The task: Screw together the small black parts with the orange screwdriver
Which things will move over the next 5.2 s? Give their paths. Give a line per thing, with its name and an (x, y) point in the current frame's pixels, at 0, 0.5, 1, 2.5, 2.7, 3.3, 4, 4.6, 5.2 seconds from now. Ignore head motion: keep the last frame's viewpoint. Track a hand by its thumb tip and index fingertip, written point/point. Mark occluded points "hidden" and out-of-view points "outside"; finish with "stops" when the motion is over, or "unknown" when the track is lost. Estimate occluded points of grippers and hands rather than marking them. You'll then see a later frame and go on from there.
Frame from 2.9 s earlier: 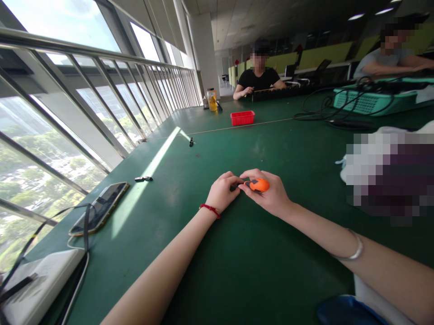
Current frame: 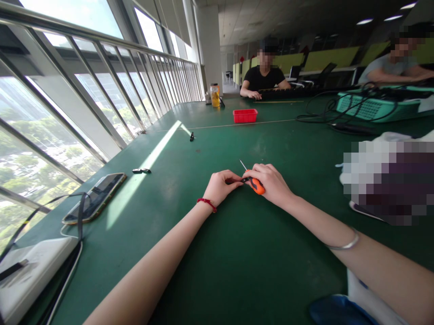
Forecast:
orange screwdriver: (254, 182) (255, 182) (254, 183) (255, 182) (257, 176) (261, 174) (258, 179) stops
small black part: (243, 181) (241, 180) (238, 182) (241, 178) (241, 179) (227, 181) (139, 190) stops
left hand: (242, 184)/(243, 182) (240, 182)/(244, 182) (238, 184)/(240, 184) (240, 181)/(240, 180) (240, 181)/(241, 181) (231, 184)/(233, 183) (145, 188)/(140, 188) stops
right hand: (249, 182)/(242, 180) (249, 181)/(244, 180) (248, 184)/(246, 182) (248, 181)/(245, 179) (249, 178)/(248, 173) (251, 175)/(250, 171) (247, 182)/(246, 177) stops

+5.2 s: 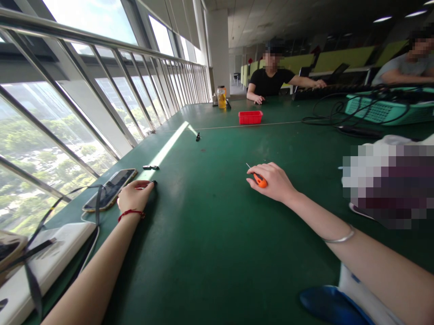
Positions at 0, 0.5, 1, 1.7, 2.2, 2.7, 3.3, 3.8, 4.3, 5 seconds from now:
orange screwdriver: (258, 179) (259, 172) (271, 161) (270, 161) (268, 161) (267, 162) (269, 162) (269, 167) (267, 168) (264, 168)
small black part: (150, 185) (164, 183) (238, 179) stops
left hand: (154, 185)/(149, 184) (168, 183)/(165, 183) (238, 179)/(241, 179) (236, 182)/(237, 176) (237, 181)/(239, 180) stops
right hand: (248, 181)/(248, 176) (253, 175)/(250, 171) (266, 162)/(264, 157) (261, 163)/(262, 165) (257, 165)/(260, 166) (256, 167)/(259, 167) (257, 166)/(260, 167) (256, 171)/(262, 167) (255, 173)/(259, 168) (255, 176)/(258, 165)

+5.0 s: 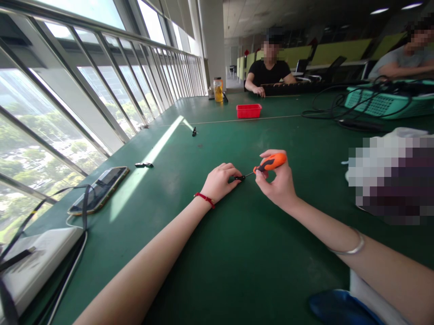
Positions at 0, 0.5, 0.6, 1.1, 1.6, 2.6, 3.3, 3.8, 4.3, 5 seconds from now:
right hand: (257, 173)/(262, 161) (256, 173)/(260, 161) (254, 171)/(260, 161) (253, 170)/(260, 161) (252, 170)/(258, 163) (255, 172)/(260, 164) (254, 170)/(260, 165) (253, 170)/(260, 165) (252, 172)/(258, 171) (252, 172)/(260, 173)

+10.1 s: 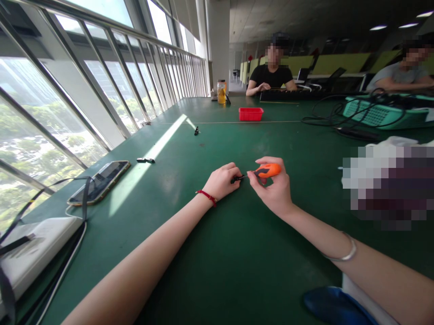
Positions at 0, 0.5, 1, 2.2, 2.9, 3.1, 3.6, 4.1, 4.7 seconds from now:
orange screwdriver: (264, 172) (262, 175) (262, 177) (263, 172) (263, 176) (262, 174) (262, 176) (266, 178) (274, 168)
right hand: (251, 175)/(257, 165) (248, 177)/(255, 166) (250, 179)/(254, 166) (249, 176)/(254, 166) (248, 178)/(253, 169) (248, 179)/(252, 169) (249, 180)/(251, 168) (250, 178)/(252, 174) (260, 168)/(265, 171)

